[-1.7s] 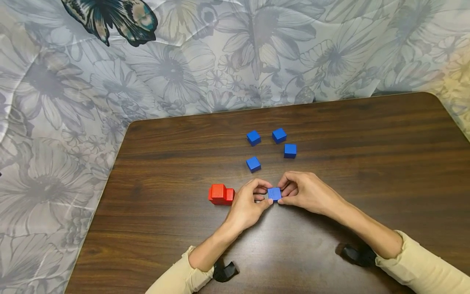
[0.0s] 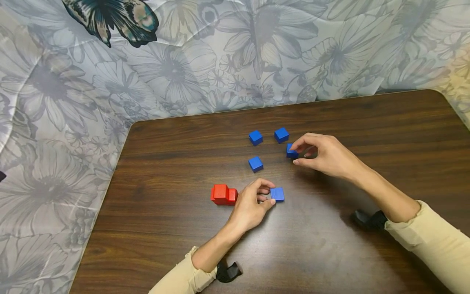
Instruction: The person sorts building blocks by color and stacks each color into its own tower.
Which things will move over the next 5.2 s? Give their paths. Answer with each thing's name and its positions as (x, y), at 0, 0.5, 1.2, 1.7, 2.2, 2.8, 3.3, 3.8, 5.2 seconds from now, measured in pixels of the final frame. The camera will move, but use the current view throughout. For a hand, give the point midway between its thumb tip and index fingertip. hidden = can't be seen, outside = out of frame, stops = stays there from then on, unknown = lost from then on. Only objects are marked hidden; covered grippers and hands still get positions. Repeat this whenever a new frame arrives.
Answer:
blue cube block: (292, 151) (292, 151) (292, 150) (292, 150) (292, 150) (293, 150) (294, 154) (296, 164) (296, 189)
right hand: (300, 157) (301, 152) (300, 147) (300, 149) (299, 150) (301, 149) (302, 154) (303, 163) (301, 190)

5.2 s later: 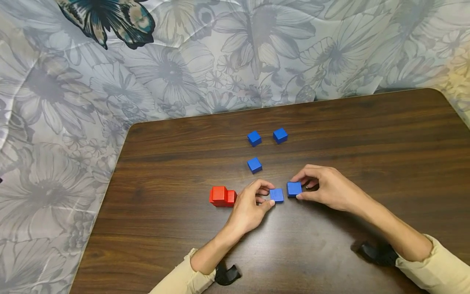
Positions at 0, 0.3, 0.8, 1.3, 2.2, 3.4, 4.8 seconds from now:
right hand: (300, 191) (299, 193) (297, 196) (296, 197) (293, 192) (295, 151) (290, 131)

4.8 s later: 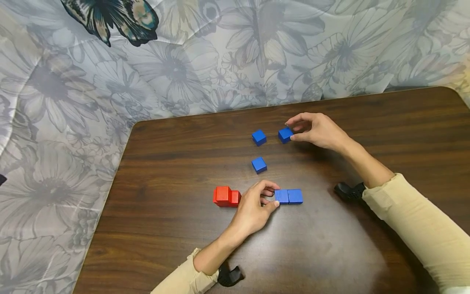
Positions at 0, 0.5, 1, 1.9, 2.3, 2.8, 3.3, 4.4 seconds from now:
blue cube block: (286, 135) (286, 135) (285, 134) (290, 136) (290, 138) (292, 145) (294, 155) (289, 181)
right hand: (296, 131) (294, 133) (294, 133) (300, 134) (299, 136) (301, 143) (304, 155) (300, 183)

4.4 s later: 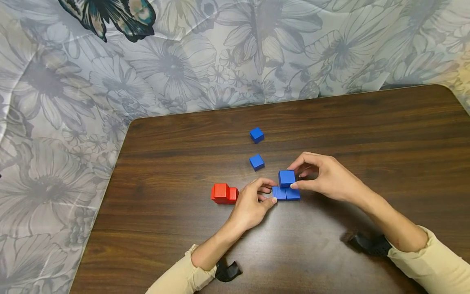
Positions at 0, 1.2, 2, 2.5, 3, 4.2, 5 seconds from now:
blue cube block: (286, 178) (280, 190) stops
right hand: (297, 180) (290, 192) (290, 194) (290, 195) (288, 192) (281, 158) (268, 153)

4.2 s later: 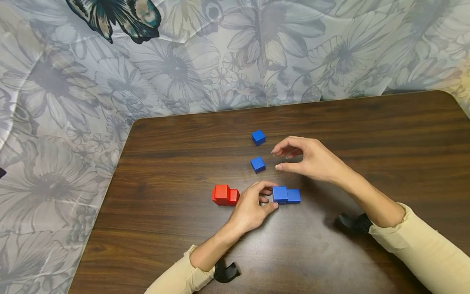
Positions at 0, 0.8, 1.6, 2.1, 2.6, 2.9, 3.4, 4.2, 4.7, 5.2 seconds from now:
blue cube block: (258, 165) (258, 165) (257, 163) (257, 164) (258, 162) (260, 161) (263, 159) (276, 160) (286, 164) (292, 171)
right hand: (283, 161) (270, 156) (266, 160) (266, 163) (266, 161) (268, 160) (272, 158) (285, 159) (295, 163) (304, 171)

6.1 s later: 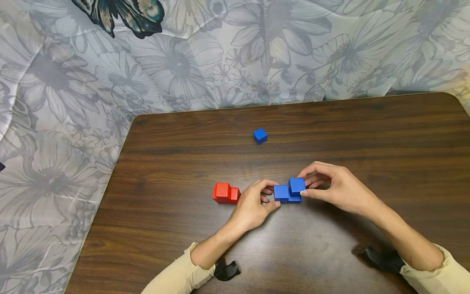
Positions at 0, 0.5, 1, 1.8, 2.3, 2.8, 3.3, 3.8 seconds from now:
right hand: (307, 186) (306, 191) (306, 193) (304, 191) (301, 174) (294, 158) (287, 147) (280, 139)

